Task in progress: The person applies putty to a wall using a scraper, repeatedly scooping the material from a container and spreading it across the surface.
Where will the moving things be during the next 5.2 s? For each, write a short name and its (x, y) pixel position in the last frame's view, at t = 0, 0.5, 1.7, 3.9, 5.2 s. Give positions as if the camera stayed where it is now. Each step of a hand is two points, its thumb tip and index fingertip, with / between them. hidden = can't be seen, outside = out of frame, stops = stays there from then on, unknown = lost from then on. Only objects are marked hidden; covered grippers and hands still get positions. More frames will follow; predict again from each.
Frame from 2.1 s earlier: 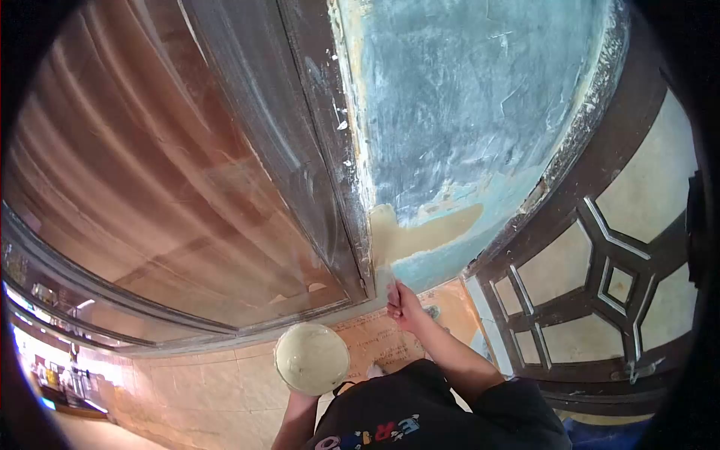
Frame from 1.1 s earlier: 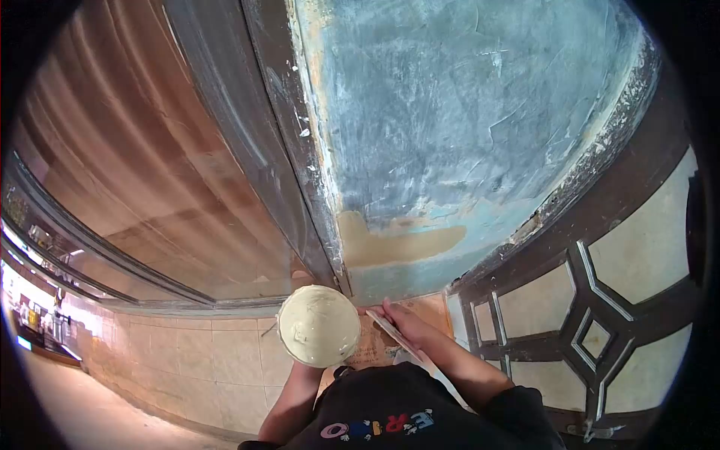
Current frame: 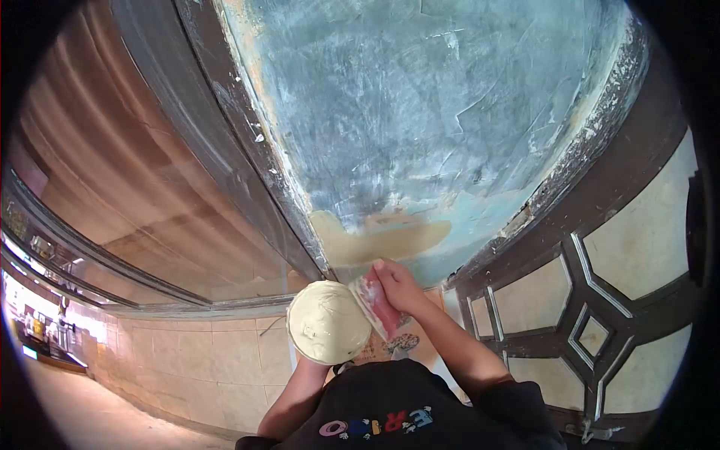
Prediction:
round tub of cream putty: (330, 323) (308, 320) (312, 319) hidden hidden
red plastic scraper: (378, 303) (398, 305) (337, 255) (308, 242) (362, 275)
left hand: (311, 310)/(325, 293) (284, 307)/(304, 290) (263, 306)/(293, 279) unknown
right hand: (375, 263)/(368, 270) (396, 284)/(403, 283) (359, 282)/(348, 283) (324, 248)/(322, 246) (368, 278)/(372, 278)

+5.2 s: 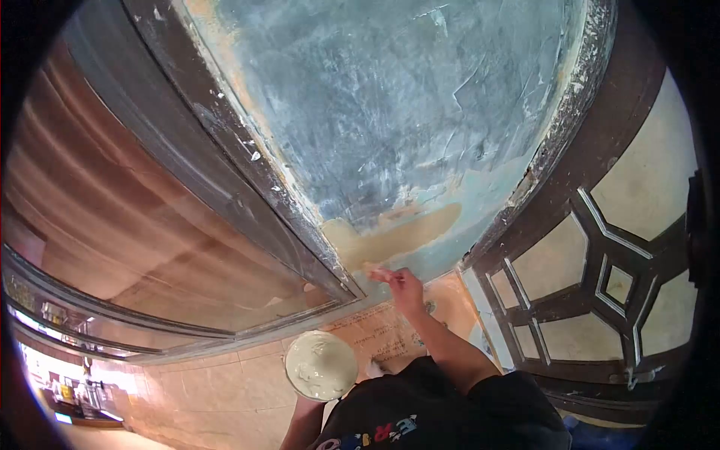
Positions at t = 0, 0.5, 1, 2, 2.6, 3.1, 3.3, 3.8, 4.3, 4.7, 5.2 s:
round tub of cream putty: hidden (355, 363) (359, 364) (412, 320) (424, 323) (410, 339) (396, 354) (353, 380) (334, 378) (319, 377) (318, 373)
red plastic scraper: (382, 274) (374, 272) (426, 267) (434, 258) (452, 257) (433, 273) (393, 282) (379, 279) (373, 291) (372, 276) (377, 283)
right hand: (389, 276)/(393, 276) (388, 273)/(394, 273) (434, 264)/(440, 263) (468, 270)/(467, 275) (471, 274)/(470, 263) (440, 271)/(442, 268) (400, 279)/(400, 278) (385, 279)/(386, 279) (384, 285)/(385, 289) (382, 275)/(383, 279) (388, 281)/(391, 287)

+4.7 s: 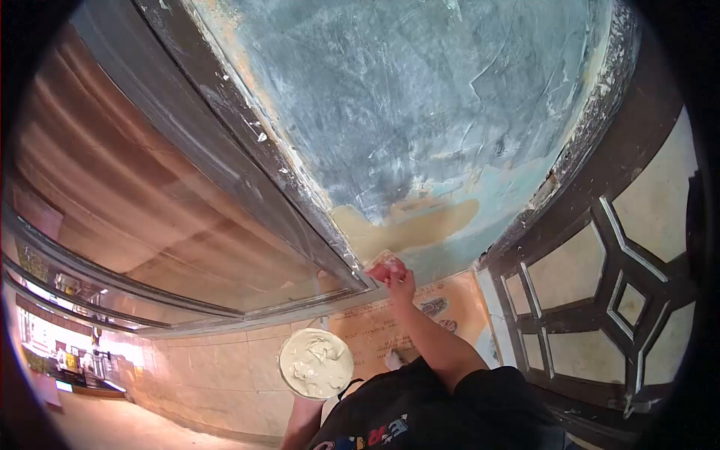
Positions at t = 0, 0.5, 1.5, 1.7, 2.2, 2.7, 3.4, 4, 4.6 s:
round tub of cream putty: (316, 363) (316, 360) (324, 356) (329, 355) (360, 348) (389, 337) (433, 318) (423, 309) (417, 300)
red plastic scraper: (384, 268) (387, 275) (416, 249) (433, 255) (462, 233) (451, 249) (479, 216) (481, 232) (466, 240)
left hand: (315, 371)/(310, 346) (325, 372)/(312, 342) (330, 363)/(324, 339) (343, 364)/(332, 336) (373, 357)/(359, 330) unknown
right hand: (393, 267)/(394, 271) (399, 273)/(401, 280) (422, 247)/(428, 250) (436, 256)/(441, 261) (471, 234)/(471, 236) (464, 245)/(467, 246) (487, 210)/(492, 214) (498, 233)/(496, 227) (493, 255)/(491, 257)

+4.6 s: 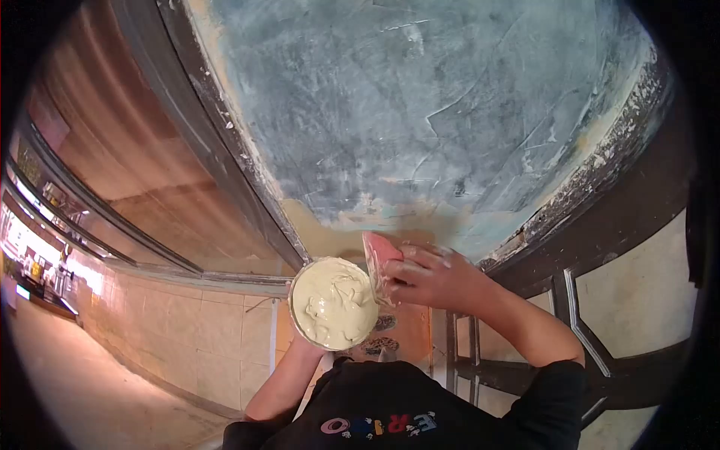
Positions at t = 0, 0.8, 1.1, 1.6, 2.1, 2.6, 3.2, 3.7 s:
round tub of cream putty: (333, 304) (326, 299) (325, 295) (316, 312) (316, 316) (327, 325) (318, 317) (313, 304)
red plastic scraper: (381, 263) (367, 304) (339, 297) (312, 291) (312, 289) (297, 309) (304, 309) (306, 297)
left hand: (297, 280)/(338, 269) (315, 293)/(331, 272) (324, 282)/(336, 261) (282, 295)/(327, 264) (294, 300)/(324, 273) (283, 294)/(328, 275) (274, 286)/(320, 266) (291, 282)/(323, 260)
right hand: (405, 287)/(400, 287) (378, 322)/(371, 319) (349, 302)/(335, 294) (319, 305)/(320, 308) (323, 305)/(326, 307) (313, 306)/(318, 304) (307, 307)/(309, 302) (317, 299)/(318, 294)

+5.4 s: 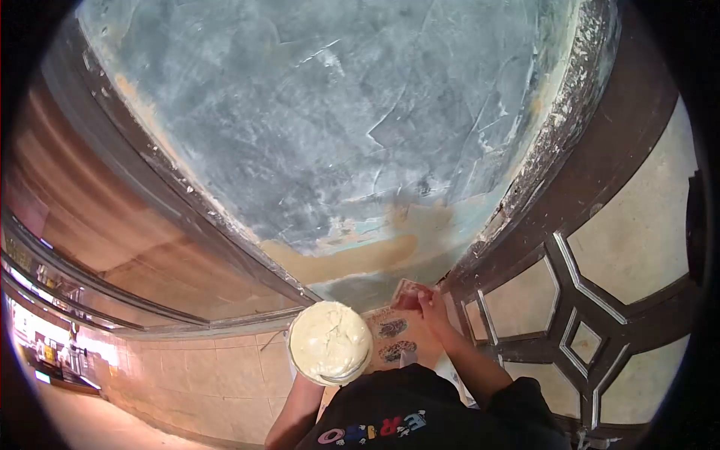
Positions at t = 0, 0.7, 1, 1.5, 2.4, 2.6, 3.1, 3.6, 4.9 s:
red plastic scraper: (409, 296) (390, 273) (392, 284) (403, 284) (401, 286) (394, 274) (393, 267) (405, 279) (450, 256)
right hand: (419, 295)/(421, 291) (397, 271)/(397, 274) (398, 282)/(401, 287) (412, 281)/(408, 288) (406, 285)/(404, 293) (407, 271)/(401, 277) (406, 268)/(401, 271) (411, 277)/(416, 280) (455, 255)/(461, 259)

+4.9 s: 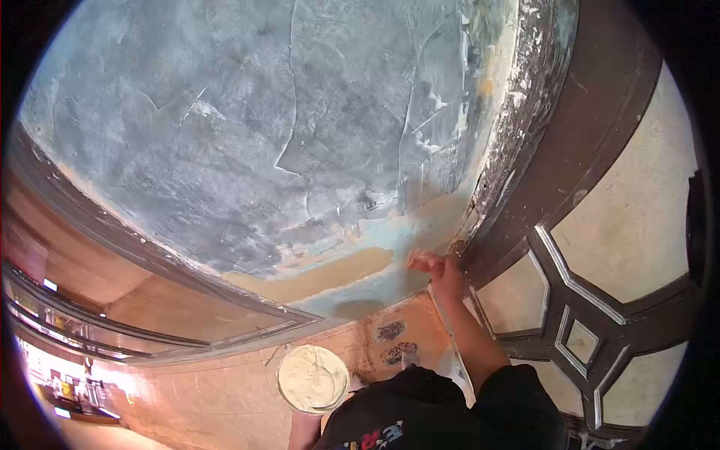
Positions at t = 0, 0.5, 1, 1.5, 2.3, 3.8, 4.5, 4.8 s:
red plastic scraper: (424, 262) (426, 261) (424, 255) (357, 276) (368, 277) (352, 283) (371, 270) (386, 301)
right hand: (428, 261)/(436, 263) (428, 261)/(434, 262) (431, 258)/(435, 255) (366, 277)/(366, 276) (378, 274)/(382, 275) (365, 283)/(364, 282) (382, 272)/(382, 273) (393, 299)/(393, 304)

